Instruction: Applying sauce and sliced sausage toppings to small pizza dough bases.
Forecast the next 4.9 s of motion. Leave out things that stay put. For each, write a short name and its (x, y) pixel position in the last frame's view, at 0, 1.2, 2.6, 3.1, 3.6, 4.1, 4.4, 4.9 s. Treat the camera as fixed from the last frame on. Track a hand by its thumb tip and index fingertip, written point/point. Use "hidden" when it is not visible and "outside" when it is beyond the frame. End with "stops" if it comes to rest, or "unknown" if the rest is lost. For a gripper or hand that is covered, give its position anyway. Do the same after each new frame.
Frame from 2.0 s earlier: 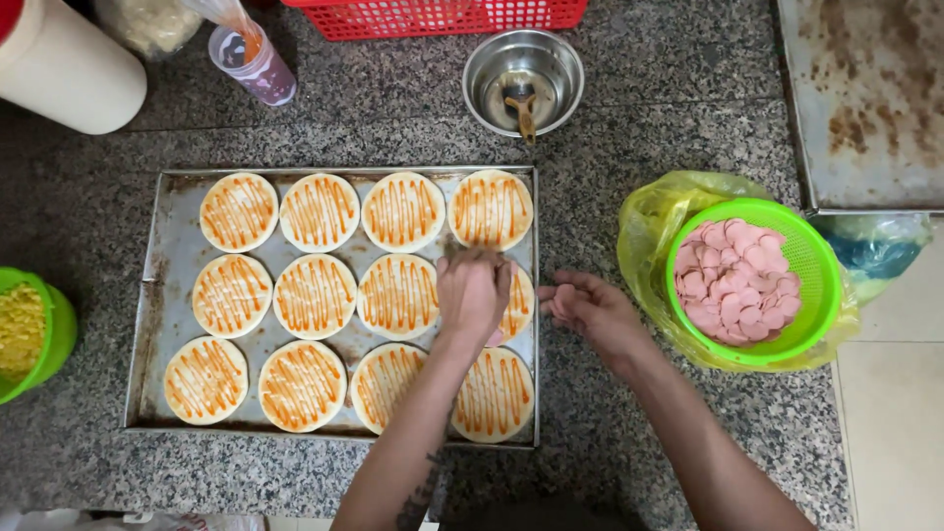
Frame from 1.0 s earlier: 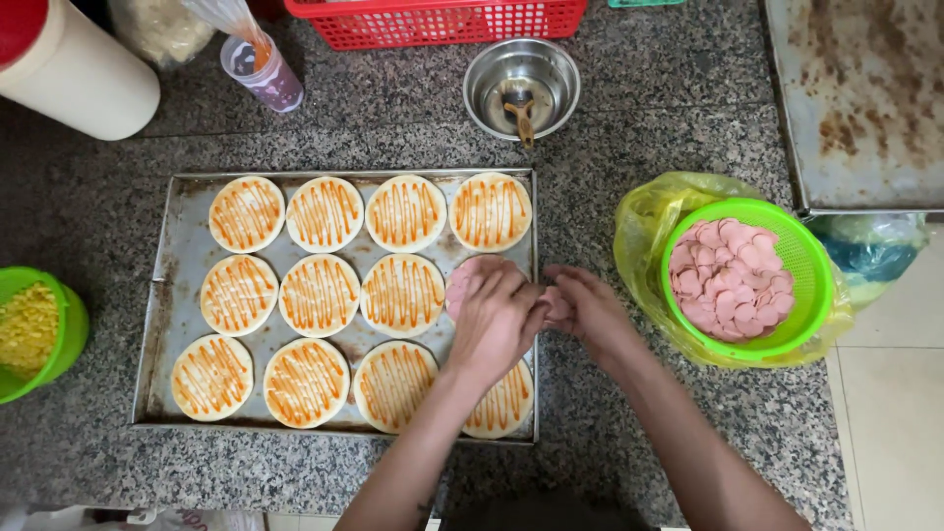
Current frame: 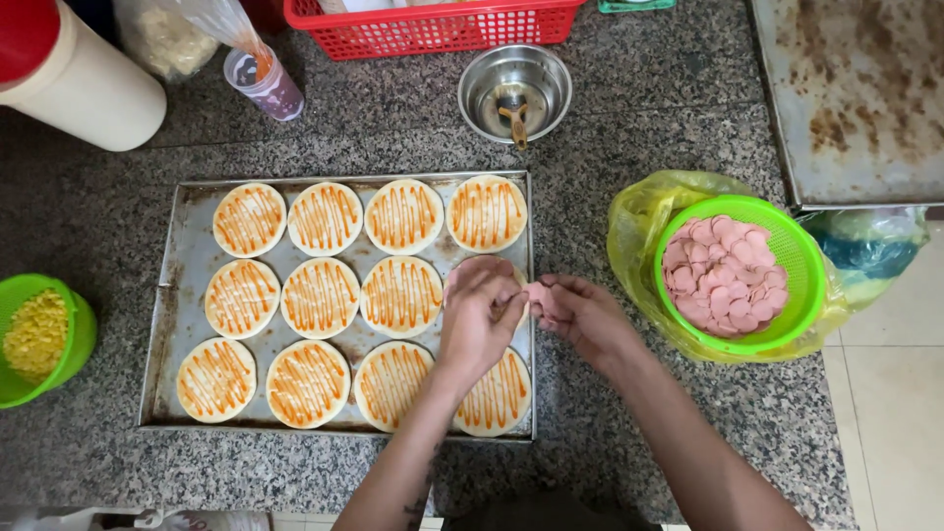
handful of pink sausage slices: (544, 301) (556, 304) (551, 314) (559, 313) (552, 303) (559, 314) (565, 313) (565, 320)
left hand: (526, 302)/(517, 302) (506, 279)/(507, 282) (523, 287)/(520, 292) (522, 289)/(512, 293) (521, 286)/(510, 289) (531, 304)/(523, 308) stops
right hand: (553, 286)/(543, 281) (564, 282)/(557, 293) (552, 304)/(545, 295) (564, 309)/(562, 291) (559, 295)/(554, 295) (551, 298)/(543, 296) (563, 293)/(549, 295) (582, 279)/(556, 287)

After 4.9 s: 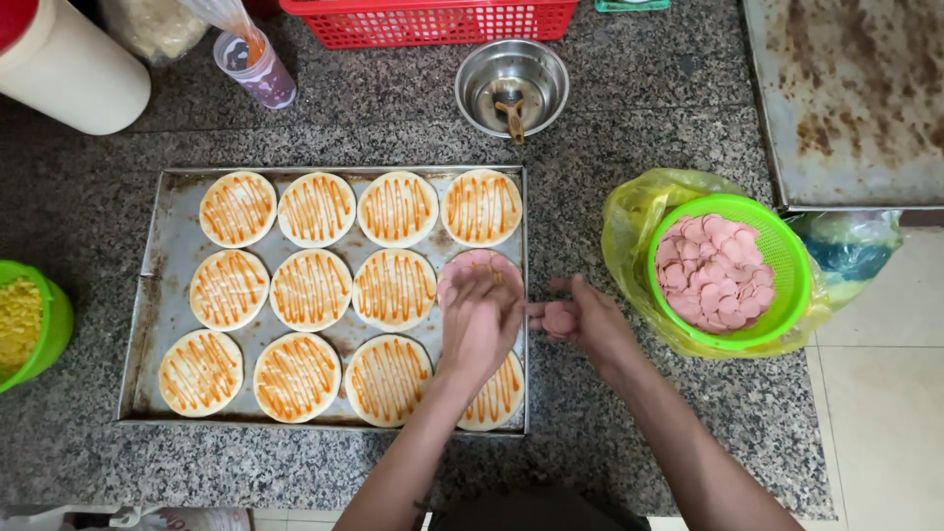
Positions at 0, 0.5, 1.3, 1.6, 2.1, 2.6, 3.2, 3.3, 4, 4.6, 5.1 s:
handful of pink sausage slices: (558, 317) (557, 317) (562, 305) (567, 305) (557, 309) (556, 307) (557, 299) stops
left hand: (523, 305)/(514, 305) (548, 315)/(545, 313) (496, 312)/(492, 321) (497, 321)/(489, 321) (523, 319)/(509, 326) (550, 319)/(541, 311) (541, 311)/(530, 315) (542, 311)/(535, 312) (490, 277)/(483, 283) (512, 268)/(504, 279) (543, 305)/(534, 302)
right hand: (575, 277)/(549, 285) (572, 273)/(550, 275) (569, 292)/(561, 287) (573, 294)/(565, 288) (565, 292)/(555, 290) (560, 287)/(555, 283) (573, 280)/(573, 275) (569, 281)/(568, 276) (571, 285)/(568, 277) (571, 280)/(565, 271) (556, 283)/(558, 272)

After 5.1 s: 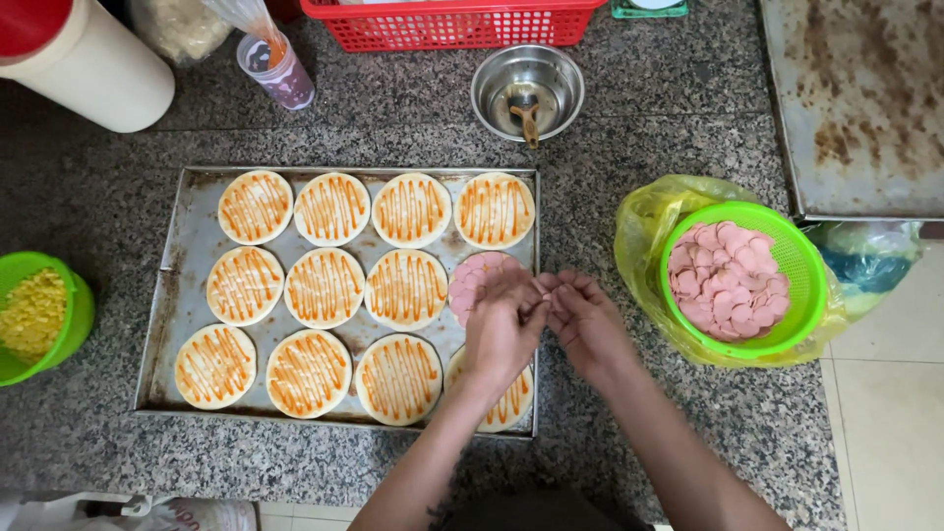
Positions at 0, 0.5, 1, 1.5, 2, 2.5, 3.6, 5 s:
handful of pink sausage slices: (559, 301) (571, 300) (571, 301) (563, 295) (541, 302) (566, 300) (522, 332) (513, 352)
left hand: (549, 310)/(539, 307) (494, 285)/(491, 285) (503, 286)/(496, 289) (539, 293)/(532, 301) (531, 306)/(527, 308) (510, 306)/(502, 315) (464, 336)/(460, 342) (490, 357)/(483, 361)
right hand: (562, 289)/(564, 278) (576, 290)/(570, 278) (577, 290)/(569, 279) (573, 284)/(567, 274) (551, 293)/(542, 290) (569, 297)/(560, 293) (535, 321)/(529, 322) (521, 343)/(517, 337)

